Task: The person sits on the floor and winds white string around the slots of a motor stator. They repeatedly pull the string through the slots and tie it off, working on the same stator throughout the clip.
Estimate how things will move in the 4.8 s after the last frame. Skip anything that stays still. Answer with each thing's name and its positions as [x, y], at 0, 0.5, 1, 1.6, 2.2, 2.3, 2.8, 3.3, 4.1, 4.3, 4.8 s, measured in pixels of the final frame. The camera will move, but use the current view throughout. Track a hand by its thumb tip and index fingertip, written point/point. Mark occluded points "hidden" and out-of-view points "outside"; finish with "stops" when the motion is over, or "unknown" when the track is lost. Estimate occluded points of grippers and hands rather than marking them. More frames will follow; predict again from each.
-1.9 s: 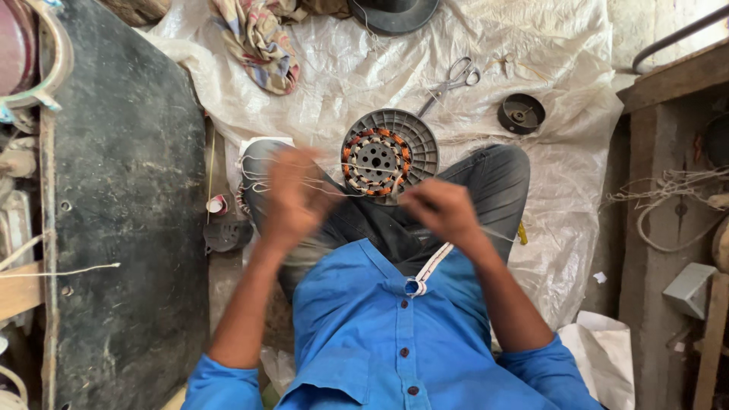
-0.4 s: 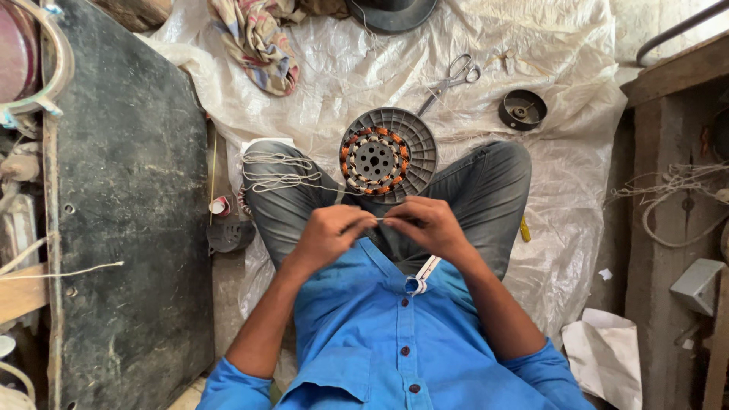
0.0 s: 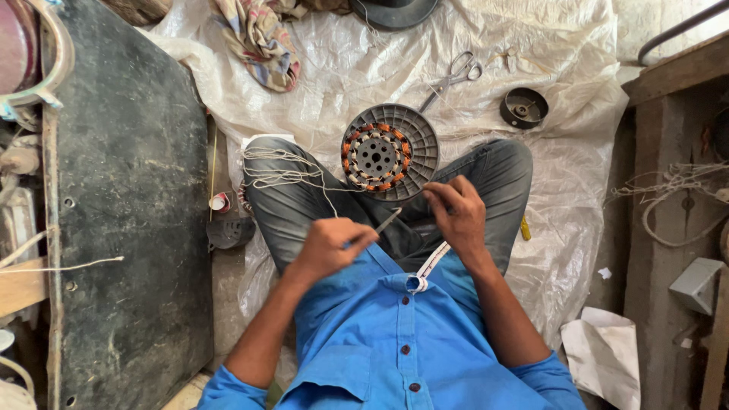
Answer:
white string: [323, 191] [323, 190] [323, 190] [306, 184] [302, 182] [302, 181] [284, 175] [285, 175] [289, 179] stops
left hand: [373, 239]/[370, 234] [375, 217]/[370, 201] [379, 220]/[375, 216] [356, 190]/[349, 192] [367, 194]/[365, 193] [370, 195]/[365, 189] [365, 196]/[358, 178] [367, 195]/[358, 175] [368, 201]/[366, 190] [377, 205]/[370, 191] [372, 206]/[365, 200]
right hand: [425, 196]/[427, 187] [395, 205]/[389, 192] [386, 217]/[384, 210] [388, 189]/[387, 179] [384, 194]/[384, 188] [385, 193]/[385, 189] [384, 181]/[386, 178] [384, 178]/[386, 175] [381, 177]/[385, 173] [379, 178]/[383, 173] [382, 195]/[382, 178]

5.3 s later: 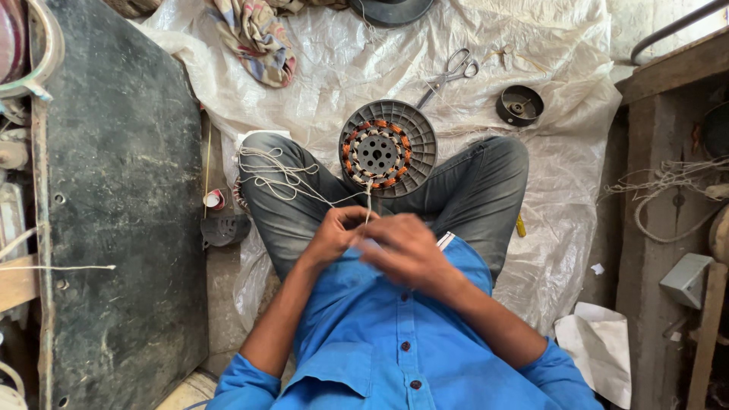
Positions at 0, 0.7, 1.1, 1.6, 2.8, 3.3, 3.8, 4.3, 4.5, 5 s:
white string: [333, 203] [353, 192] [375, 188] [374, 189] [374, 191] [419, 187] [381, 192] [389, 199] [442, 188] [402, 203]
left hand: [373, 231]/[377, 224] [352, 204]/[365, 199] [364, 208]/[367, 205] [366, 210]/[366, 203] [366, 214]/[364, 209] [355, 208]/[352, 203] [357, 205]/[355, 200] [381, 201]/[381, 190] [374, 209]/[373, 199] [377, 224]/[381, 220]
right hand: [372, 259]/[357, 243] [411, 224]/[408, 219] [638, 165]/[656, 161] [467, 212]/[462, 210] [417, 211]/[425, 200] [662, 159]/[671, 154] [413, 230]/[411, 219] [415, 272]/[407, 267] [645, 192]/[594, 191] [410, 224]/[409, 213]

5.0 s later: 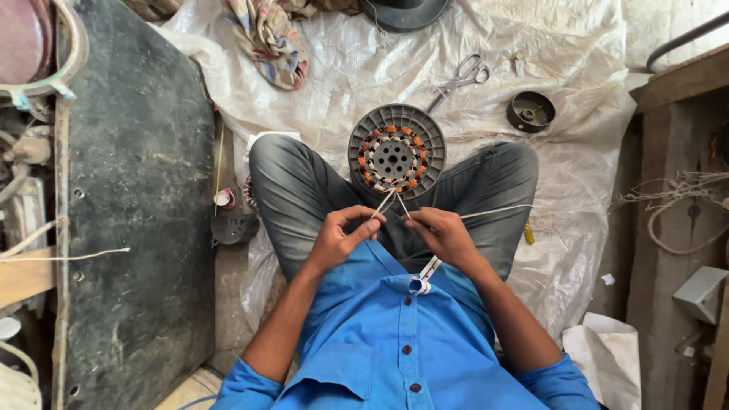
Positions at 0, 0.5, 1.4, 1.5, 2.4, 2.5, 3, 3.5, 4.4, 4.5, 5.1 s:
white string: [402, 204] [438, 189] [469, 214] [469, 214] [467, 214] [414, 199] [493, 186] [455, 197] [396, 239] [409, 225] [387, 235]
left hand: [376, 224]/[381, 220] [381, 197]/[389, 189] [386, 194]/[384, 185] [383, 199]/[383, 187] [386, 199]/[387, 184] [386, 197]/[387, 182] [386, 198]/[386, 182] [381, 198]/[381, 183] [383, 243]/[389, 231] [380, 238]/[382, 230] [353, 245]/[361, 244]
right hand: [410, 225]/[408, 214] [490, 182]/[496, 170] [396, 204]/[402, 196] [395, 195]/[399, 188] [408, 180]/[420, 170] [416, 187]/[431, 180] [607, 167]/[600, 163] [392, 216]/[386, 210] [410, 248]/[406, 241] [443, 222]/[438, 217] [422, 236]/[420, 228]

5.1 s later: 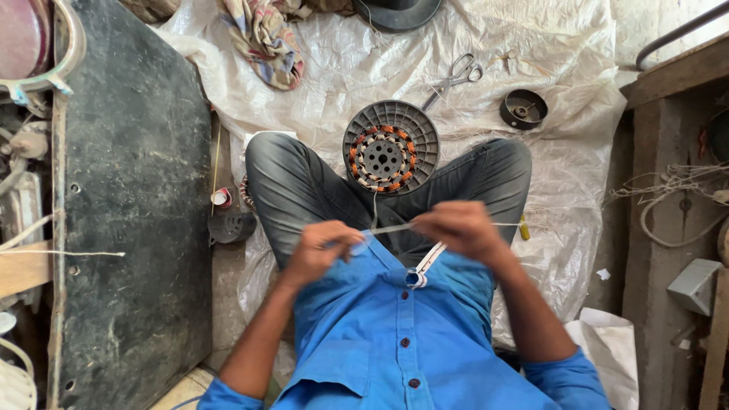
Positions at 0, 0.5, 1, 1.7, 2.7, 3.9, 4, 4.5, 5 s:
white string: [387, 229] [376, 235] [350, 197] [332, 196] [350, 175] [345, 207] [344, 208] [351, 205] [307, 202]
left hand: [354, 239]/[362, 238] [380, 253]/[376, 229] [315, 201]/[295, 176] [294, 171]/[265, 152] [312, 175]/[318, 168] [266, 203]/[279, 199] [257, 209]/[276, 208] [307, 233]/[305, 222] [387, 236]/[390, 212]
right hand: [422, 230]/[420, 221] [394, 233]/[394, 225] [427, 208]/[429, 202] [423, 186]/[424, 181] [421, 188]/[421, 181] [436, 195]/[438, 188] [440, 188]/[444, 184] [476, 193]/[471, 187] [412, 234]/[413, 220]

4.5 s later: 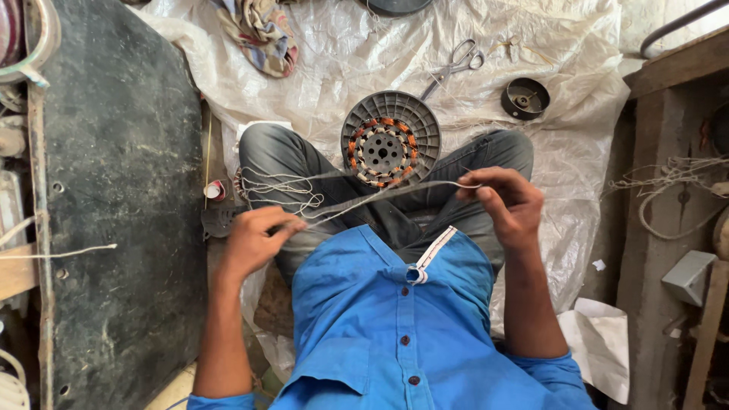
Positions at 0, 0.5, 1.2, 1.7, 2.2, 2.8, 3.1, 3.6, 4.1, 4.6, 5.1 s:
white string: [353, 203] [308, 200] [315, 197] [312, 197] [312, 195] [314, 193] [315, 194] [313, 193] [299, 190] [309, 192] [371, 206]
left hand: [308, 230]/[305, 219] [391, 236]/[394, 212] [387, 216]/[390, 213] [384, 210]/[383, 203] [378, 200]/[374, 199] [385, 198]/[372, 192] [377, 203]/[372, 202] [374, 202]/[369, 202] [372, 194]/[370, 180] [383, 200]/[384, 191] [393, 239]/[398, 239]
right hand: [483, 192]/[478, 186] [417, 233]/[418, 219] [410, 216]/[410, 207] [394, 214]/[395, 205] [401, 200]/[404, 191] [411, 187]/[415, 185] [403, 182]/[408, 179] [395, 181]/[401, 179] [391, 179]/[393, 172] [381, 222]/[380, 207] [405, 235]/[394, 220]

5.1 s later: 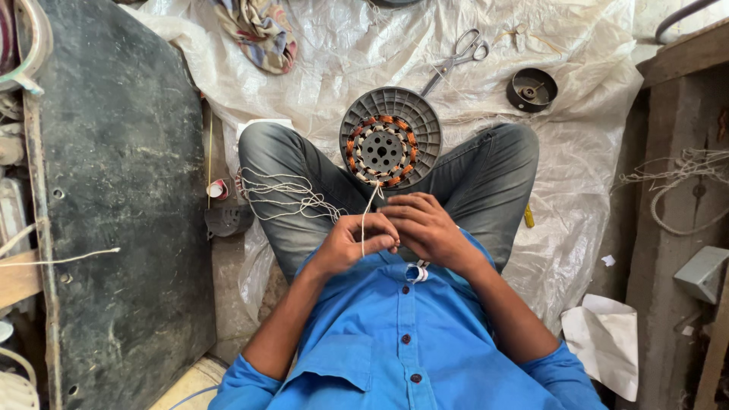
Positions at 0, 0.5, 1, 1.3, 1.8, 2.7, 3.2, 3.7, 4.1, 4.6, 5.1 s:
white string: [367, 207] [380, 186] [412, 180] [383, 191] [448, 178] [409, 189] [430, 195] [462, 190] [394, 202] [424, 193] [456, 176]
left hand: [389, 241]/[395, 241] [368, 206]/[376, 209] [370, 210]/[368, 207] [378, 210]/[375, 205] [369, 206]/[368, 203] [368, 207]/[365, 203] [362, 203]/[363, 200] [364, 197]/[369, 197] [368, 205]/[374, 205] [370, 202]/[381, 201] [374, 149]/[380, 138]
right hand: [403, 236]/[390, 222] [587, 157]/[624, 144] [637, 154]/[617, 164] [459, 190]/[468, 166] [682, 145]/[684, 138] [437, 203]/[444, 189] [482, 206]/[483, 193] [664, 180]/[680, 195] [414, 221]/[414, 204] [456, 177]/[460, 161] [393, 200]/[392, 193]

